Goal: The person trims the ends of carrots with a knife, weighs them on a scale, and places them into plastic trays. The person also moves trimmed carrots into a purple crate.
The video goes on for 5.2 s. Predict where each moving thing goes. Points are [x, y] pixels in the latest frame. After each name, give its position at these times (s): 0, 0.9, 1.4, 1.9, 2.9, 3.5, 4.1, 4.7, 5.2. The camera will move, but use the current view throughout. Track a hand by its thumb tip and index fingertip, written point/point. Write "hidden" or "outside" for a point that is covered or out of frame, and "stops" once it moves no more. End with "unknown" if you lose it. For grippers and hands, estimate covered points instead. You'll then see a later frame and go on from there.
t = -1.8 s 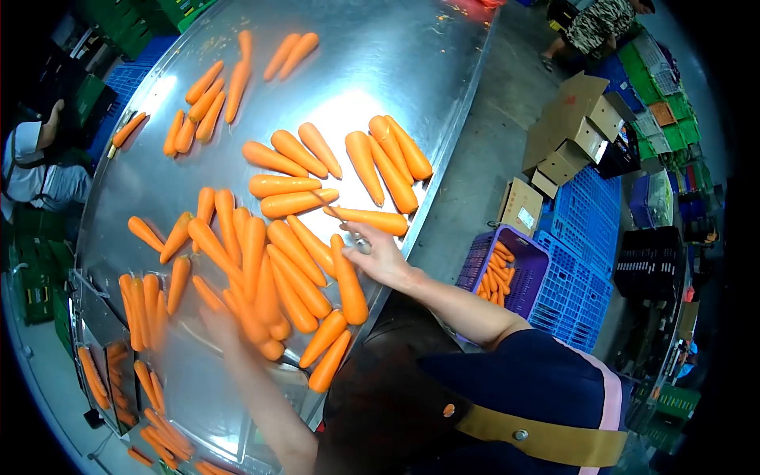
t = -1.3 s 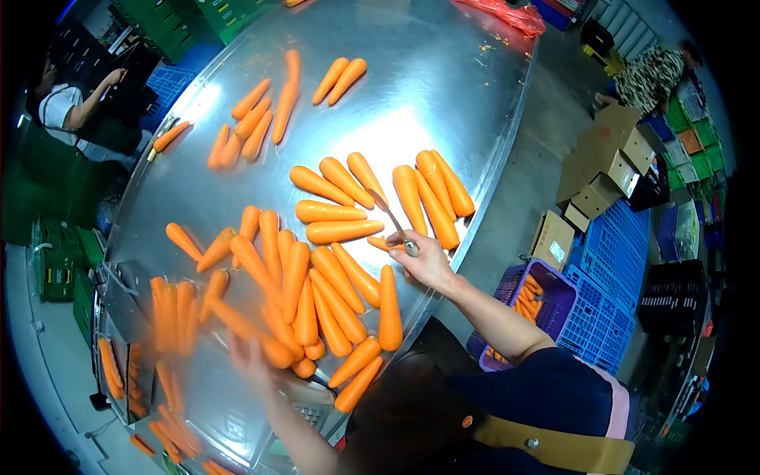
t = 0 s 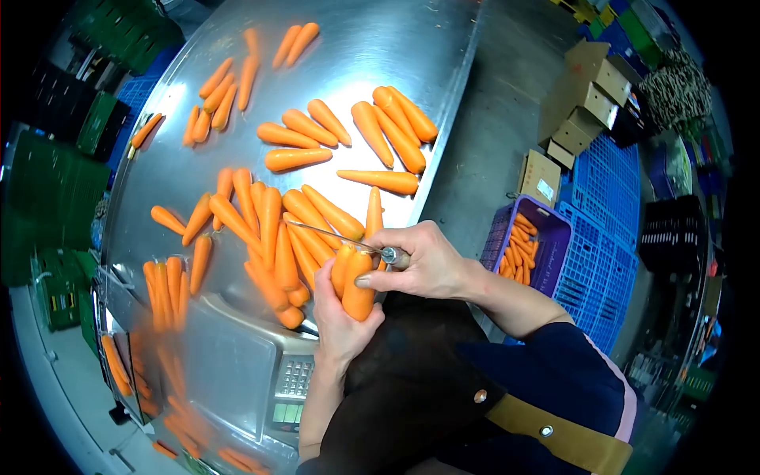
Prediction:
curved knife: [354, 243] [496, 286] [495, 233] [299, 317] [351, 241] [369, 238] [336, 253] [306, 186] [274, 83]
thick carrot: [343, 271] [410, 321] [415, 322] [223, 405] [222, 387] [222, 387] [225, 381] [258, 324] [320, 271]
long carrot: [359, 285] [397, 341] [399, 346] [277, 339] [230, 371] stops
left hand: [376, 302]/[337, 260] [406, 351]/[407, 298] [422, 367]/[411, 310] [243, 407]/[209, 380] [194, 421]/[186, 400] [220, 402]/[199, 389] [233, 402]/[214, 391] [262, 361]/[239, 341] [316, 297]/[300, 278]
right hand: [371, 281]/[367, 252] [488, 285]/[501, 292] [484, 258]/[485, 264] [308, 366]/[299, 331] [343, 275]/[341, 268] [362, 272]/[361, 267] [336, 280]/[336, 278] [309, 216]/[309, 214] [277, 106]/[280, 108]

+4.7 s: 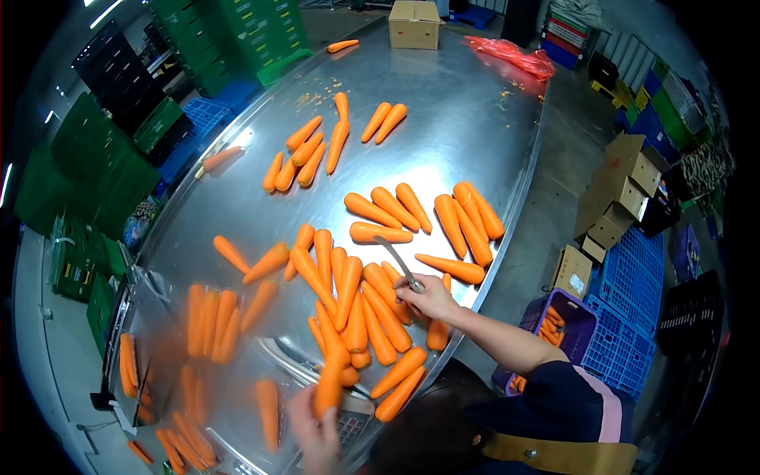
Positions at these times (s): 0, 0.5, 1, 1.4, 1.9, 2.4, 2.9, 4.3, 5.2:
curved knife: [400, 265] [374, 160] [344, 155] [327, 152] [327, 130] [322, 134] [363, 137] [548, 331] [427, 355]
thick carrot: [331, 378] [390, 341] [382, 342] stops
slender carrot: [337, 146] [337, 146] [338, 130] [340, 133] [353, 155] [351, 167] [359, 161] [502, 406] [253, 422]
left hand: [330, 410]/[314, 389] [385, 362]/[375, 343] [375, 354]/[367, 341] [376, 354]/[369, 343] [372, 353]/[366, 342] [359, 349]/[349, 333] [357, 356]/[346, 342] [492, 413]/[495, 394] [260, 433]/[239, 421]
right hand: [399, 291]/[396, 289] [374, 183]/[375, 185] [316, 153]/[327, 129] [329, 161]/[336, 135] [335, 148]/[336, 132] [319, 142]/[324, 119] [364, 163]/[374, 167] [540, 356]/[542, 365] [421, 382]/[429, 389]

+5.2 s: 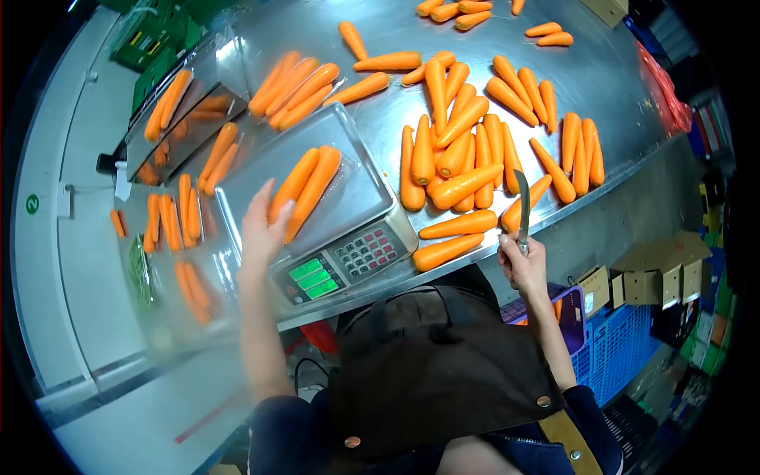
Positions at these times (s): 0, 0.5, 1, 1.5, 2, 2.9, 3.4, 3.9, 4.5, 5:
curved knife: [524, 211] [499, 197] [492, 199] [447, 211] [480, 207] [615, 299] [593, 251] [568, 213] [524, 243] [536, 238]
slender carrot: [293, 184] [291, 193] [292, 196] [280, 193] [285, 172] hidden hidden hidden hidden hidden
stout carrot: [388, 62] [388, 62] [388, 62] [388, 62] [388, 62] [397, 62] [384, 73] [455, 158] [451, 254] [330, 187]
left hand: [289, 204]/[271, 182] [263, 184]/[252, 163] [274, 234]/[260, 208] [251, 234]/[243, 215] [260, 222]/[250, 203] [406, 52]/[394, 48] [399, 48]/[389, 60] [487, 183]/[472, 157] [459, 285]/[465, 266] [349, 230]/[320, 189]
right hand: [502, 236]/[501, 250] [481, 223]/[482, 237] [475, 225]/[476, 237] [439, 236]/[439, 244] [460, 233]/[455, 226] [608, 305]/[615, 307] [588, 260]/[589, 260] [565, 223]/[571, 217] [544, 253]/[553, 254] [526, 252]/[529, 260]

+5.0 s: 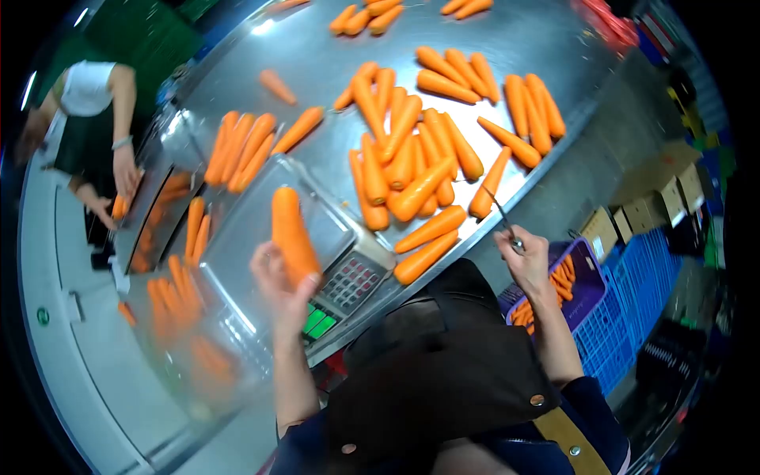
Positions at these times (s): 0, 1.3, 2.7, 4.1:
curved knife: [503, 220] [437, 223] [363, 242] [550, 169]
stout carrot: [293, 235] [274, 241] hidden hidden
left hand: [314, 275]/[277, 246] [299, 268]/[264, 225] [249, 336]/[246, 342] [295, 258]/[287, 253]
right hand: [497, 237]/[503, 243] [437, 241]/[443, 240] [368, 252]/[376, 245] [545, 168]/[548, 162]

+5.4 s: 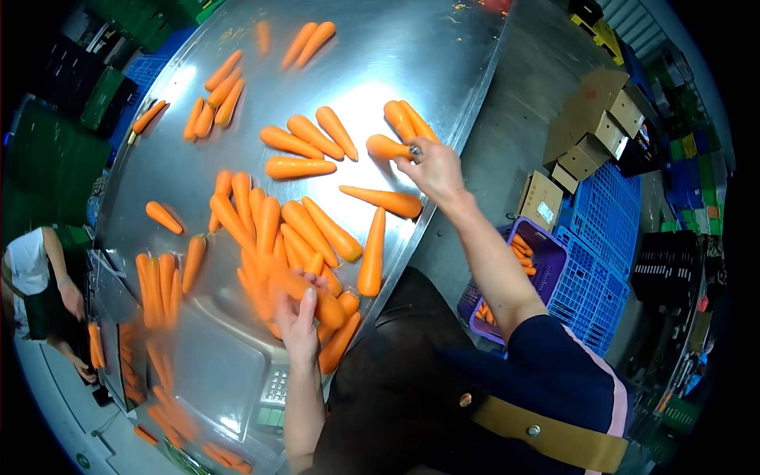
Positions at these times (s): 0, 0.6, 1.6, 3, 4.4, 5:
curved knife: [414, 151] [326, 278] [381, 387] [470, 207] [289, 366] [290, 368]
plump carrot: [389, 148] [340, 318] [357, 361] [213, 389] stops
long thick carrot: [304, 293] [332, 342] [359, 384] [208, 397] [211, 391] [191, 404]
left hand: [310, 288]/[298, 269] [353, 374]/[338, 319] [374, 408]/[362, 357] [199, 429]/[184, 424] [219, 420]/[198, 413] [203, 434]/[184, 427]
right hand: [400, 163]/[409, 148] [337, 317]/[339, 317] [414, 366]/[424, 361] [464, 234]/[467, 229] [301, 379]/[295, 368] [302, 379]/[294, 372]

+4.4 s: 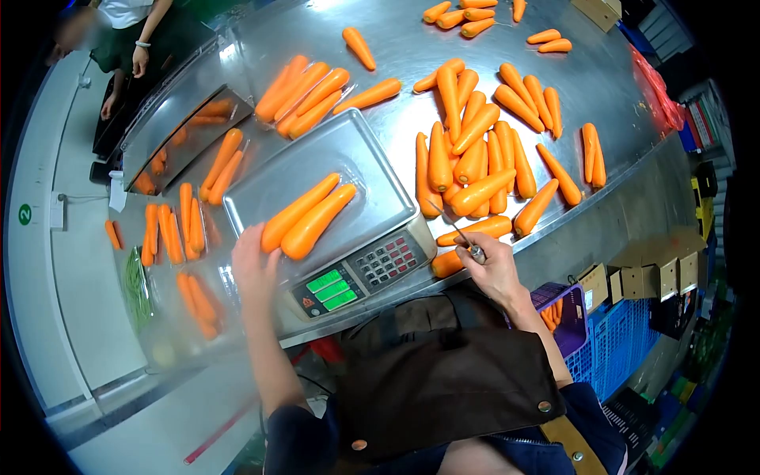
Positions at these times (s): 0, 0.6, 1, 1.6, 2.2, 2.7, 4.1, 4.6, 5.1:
curved knife: [458, 233] [459, 235] [464, 236] [543, 196] [538, 162] [551, 141] [534, 39] [581, 131] [506, 163]
long thick carrot: [298, 213] [270, 205] [277, 205] [456, 239] [466, 230] stops
large carrot: [518, 88] [518, 88] [518, 88] [518, 88] [518, 88] [518, 88] [532, 73] [524, 148] [437, 204]
left hand: [274, 253]/[259, 225] [251, 251]/[230, 226] [256, 252]/[235, 226] [449, 260]/[446, 232] [475, 217]/[477, 197] [487, 141]/[461, 112] [491, 174]/[488, 162] [538, 140]/[521, 115] [419, 226]/[415, 204]
right hand: [461, 252]/[460, 239] [461, 253]/[457, 241] [466, 254]/[461, 241] [521, 213]/[519, 205] [530, 182]/[531, 171] [545, 162]/[543, 156] [534, 60]/[539, 47] [567, 139]/[554, 141] [490, 196]/[484, 176]

